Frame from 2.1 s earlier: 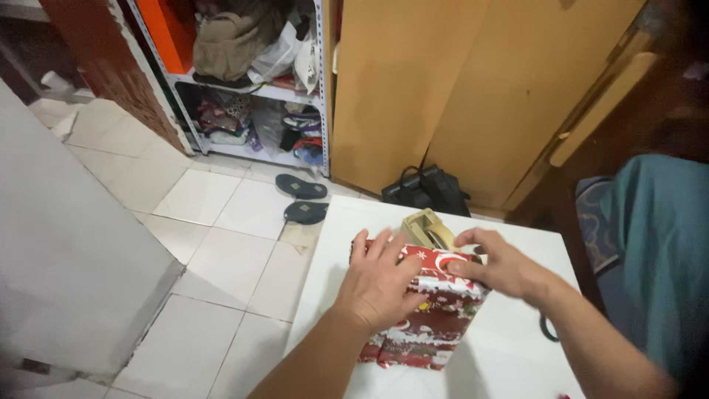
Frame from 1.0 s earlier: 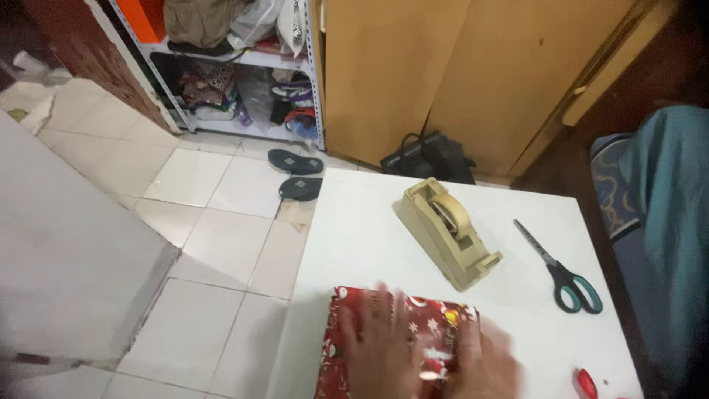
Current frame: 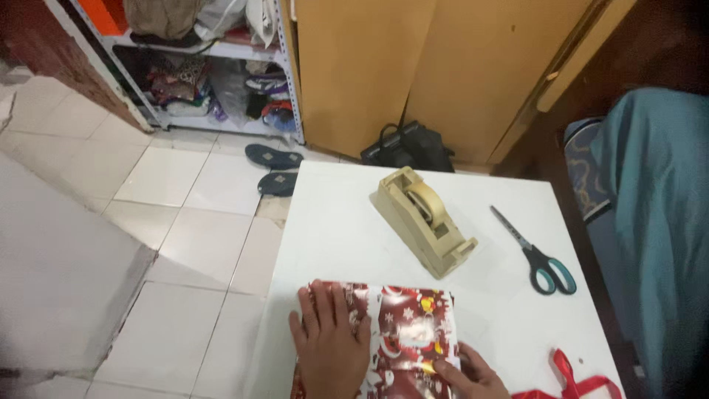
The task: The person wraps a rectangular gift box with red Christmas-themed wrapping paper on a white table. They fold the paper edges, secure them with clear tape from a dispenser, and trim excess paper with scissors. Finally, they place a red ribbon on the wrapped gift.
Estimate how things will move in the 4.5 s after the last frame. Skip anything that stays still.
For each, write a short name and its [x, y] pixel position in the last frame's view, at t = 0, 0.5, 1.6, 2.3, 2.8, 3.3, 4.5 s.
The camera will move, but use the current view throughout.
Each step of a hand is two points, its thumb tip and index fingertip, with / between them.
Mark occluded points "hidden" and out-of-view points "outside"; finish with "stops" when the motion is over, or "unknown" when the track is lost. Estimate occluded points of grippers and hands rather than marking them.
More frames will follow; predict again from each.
gift box in red Christmas paper: [379, 349] [383, 331] [351, 270] [355, 263] [355, 267] [343, 267] [353, 275]
left hand: [363, 322]/[332, 286] [359, 278]/[336, 221] [361, 233]/[364, 207] [362, 232]/[363, 204] [360, 231]/[363, 204] [358, 240]/[359, 218] [365, 248]/[363, 229]
right hand: [443, 361]/[451, 348] [427, 317]/[440, 284] [460, 238]/[468, 252] [491, 244]/[482, 254] [479, 273]/[485, 281] [512, 262]/[518, 263] [403, 232]/[450, 220]

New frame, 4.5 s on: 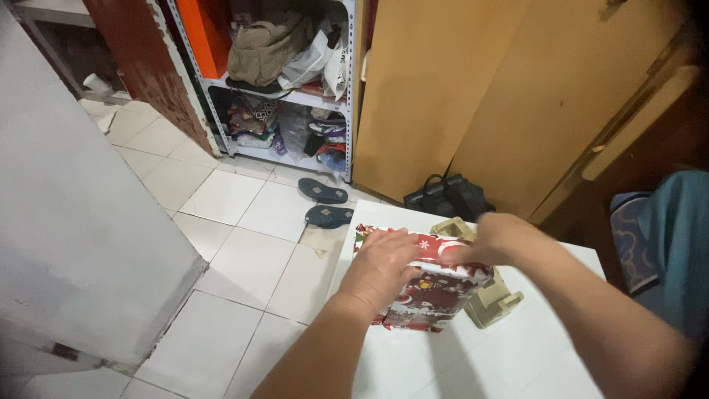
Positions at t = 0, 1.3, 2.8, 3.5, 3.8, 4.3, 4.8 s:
gift box in red Christmas paper: [423, 279] [428, 360] [457, 393] stops
red satin ribbon: outside outside outside [475, 317] [446, 226] [490, 199] [505, 277]
left hand: [416, 272]/[416, 255] [380, 332]/[354, 305] [561, 371]/[556, 372] [531, 251]/[522, 245] [463, 222]/[453, 215] [378, 215]/[373, 221] [480, 220]/[452, 229]
right hand: [449, 265]/[491, 262] [471, 381]/[488, 384] [593, 375]/[582, 379] [564, 269]/[545, 205] [557, 190]/[538, 206] [638, 182]/[618, 190] [540, 193]/[505, 189]

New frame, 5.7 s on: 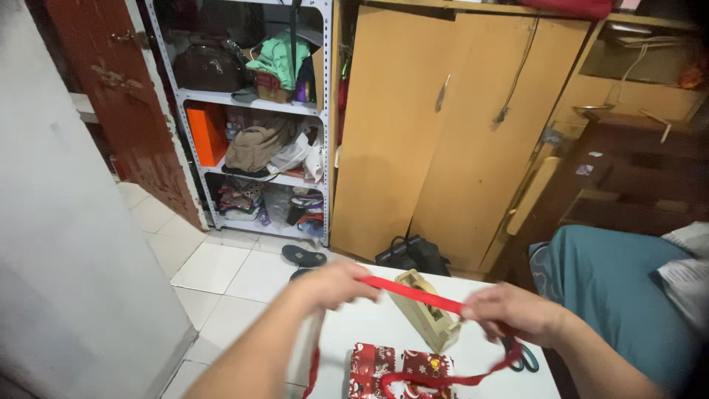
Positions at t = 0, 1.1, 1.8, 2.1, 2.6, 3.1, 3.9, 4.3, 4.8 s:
red satin ribbon: [412, 294] [377, 388] [394, 362] outside [392, 339] [434, 323] [430, 361] [431, 356] [495, 389]
left hand: [373, 300]/[370, 300] [391, 374]/[388, 339] [412, 320]/[407, 332] [403, 335]/[380, 351] [419, 305]/[432, 304] [419, 303]/[425, 288] [347, 340]/[340, 341] [350, 323]/[342, 326] [345, 331]/[332, 326]
right hand: [464, 310]/[465, 323] [454, 269]/[436, 265] [413, 335]/[406, 335] [429, 337]/[428, 334] [448, 291]/[431, 293] [444, 296]/[425, 312] [521, 374]/[527, 385] [494, 378]/[503, 387] [456, 378]/[465, 372]

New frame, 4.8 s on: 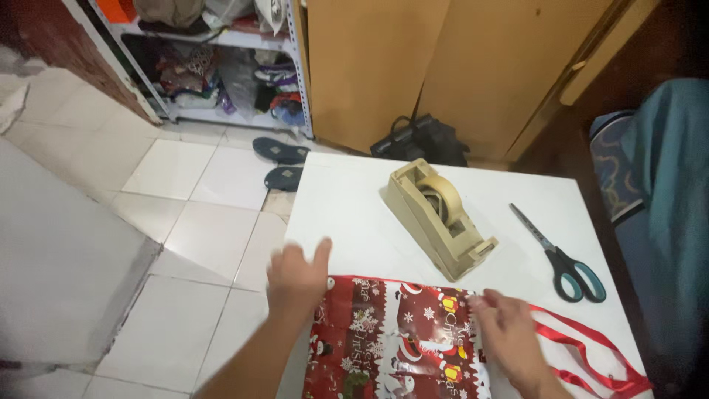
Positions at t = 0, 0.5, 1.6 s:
gift box in red Christmas paper: [397, 346] [399, 375] [405, 329]
left hand: [324, 255]/[307, 247] [332, 320]/[321, 322] [360, 256]/[338, 276]
right hand: [478, 303]/[489, 291] [458, 373]/[454, 344] [481, 282]/[485, 316]

